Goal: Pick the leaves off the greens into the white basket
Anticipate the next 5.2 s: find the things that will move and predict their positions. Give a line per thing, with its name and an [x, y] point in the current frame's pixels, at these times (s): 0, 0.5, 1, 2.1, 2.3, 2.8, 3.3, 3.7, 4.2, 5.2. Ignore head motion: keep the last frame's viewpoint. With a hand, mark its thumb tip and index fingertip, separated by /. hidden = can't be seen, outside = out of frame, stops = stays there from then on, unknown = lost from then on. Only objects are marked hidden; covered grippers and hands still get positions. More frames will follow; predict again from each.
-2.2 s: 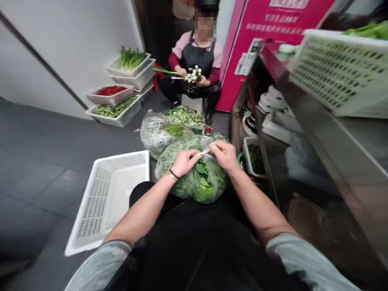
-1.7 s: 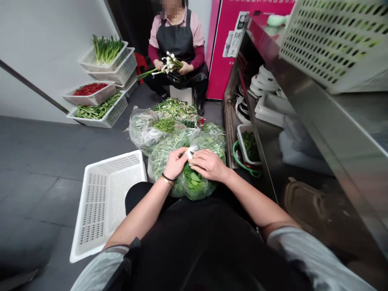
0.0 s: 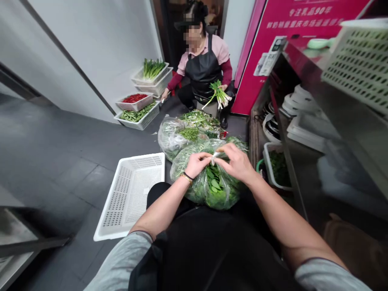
right hand: [216, 159]/[216, 151] [216, 157]/[213, 156] [227, 146]/[229, 144] [214, 154]/[215, 156] [214, 154]/[216, 157] [215, 156]/[215, 157] [208, 160]/[215, 159] [210, 165]/[215, 162] [216, 160]/[215, 163] [215, 165]/[214, 167]

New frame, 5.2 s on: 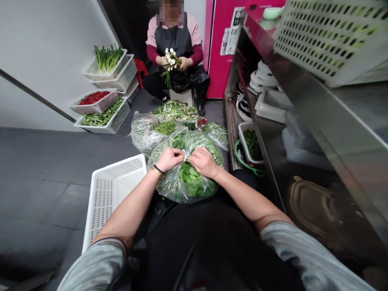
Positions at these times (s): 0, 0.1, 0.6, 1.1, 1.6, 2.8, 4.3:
left hand: [183, 157]/[185, 159] [184, 159]/[184, 161] [169, 150]/[172, 151] [186, 158]/[187, 160] [181, 159]/[183, 161] [185, 155]/[185, 159] [179, 151]/[182, 150]
right hand: [189, 160]/[190, 162] [189, 160]/[191, 162] [191, 161]/[192, 162] [190, 162]/[193, 164] [188, 163]/[189, 163] [188, 155]/[191, 157] [176, 144]/[182, 148]

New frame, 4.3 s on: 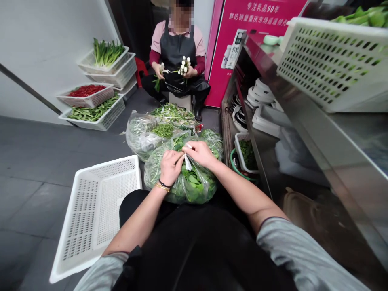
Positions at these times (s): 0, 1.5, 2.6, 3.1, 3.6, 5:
right hand: [182, 148]/[186, 154] [195, 140]/[199, 148] [190, 161]/[185, 159] [192, 164]/[190, 165] [190, 164]/[186, 165] [189, 153]/[192, 155]

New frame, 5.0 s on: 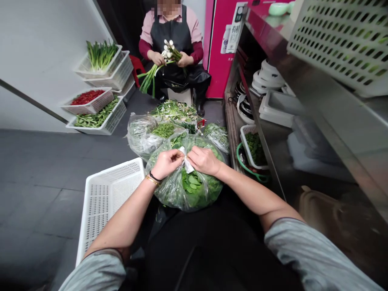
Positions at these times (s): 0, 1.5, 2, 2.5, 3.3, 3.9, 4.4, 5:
right hand: [187, 157]/[192, 159] [188, 161]/[189, 163] [187, 158]/[185, 155] [187, 159]/[187, 159] [184, 161]/[186, 160] [188, 160]/[189, 159] stops

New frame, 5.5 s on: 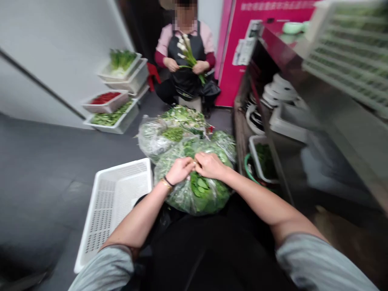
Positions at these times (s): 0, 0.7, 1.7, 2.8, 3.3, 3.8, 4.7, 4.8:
large clear plastic bag of leafy greens: [194, 179] [204, 183] [203, 183] [201, 178] stops
left hand: [198, 164]/[196, 170] [203, 171]/[197, 172] [197, 174]/[196, 172] [200, 164]/[200, 164] [201, 163]/[201, 165] [200, 164]/[197, 168] [196, 160]/[195, 162] [197, 160]/[196, 163]
right hand: [199, 165]/[200, 164] [203, 170]/[203, 170] [199, 171]/[201, 172] [205, 162]/[204, 164] stops

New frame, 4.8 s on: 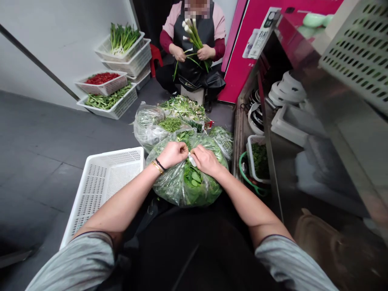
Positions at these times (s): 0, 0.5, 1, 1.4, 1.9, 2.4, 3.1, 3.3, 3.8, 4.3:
large clear plastic bag of leafy greens: [187, 171] [184, 172] [191, 178] [194, 180] [187, 170] stops
left hand: [186, 153]/[185, 156] [185, 155]/[185, 156] [189, 163]/[185, 163] [190, 163]/[186, 163] [185, 154]/[185, 155] [191, 156]/[189, 155] [186, 153]/[187, 155] stops
right hand: [191, 155]/[191, 155] [191, 156]/[191, 157] [189, 161]/[191, 162] [190, 162]/[192, 163] [191, 156]/[192, 156] [192, 155]/[195, 158] [196, 149]/[193, 147] [190, 150]/[190, 151] [189, 152]/[191, 152] [191, 153]/[192, 153]

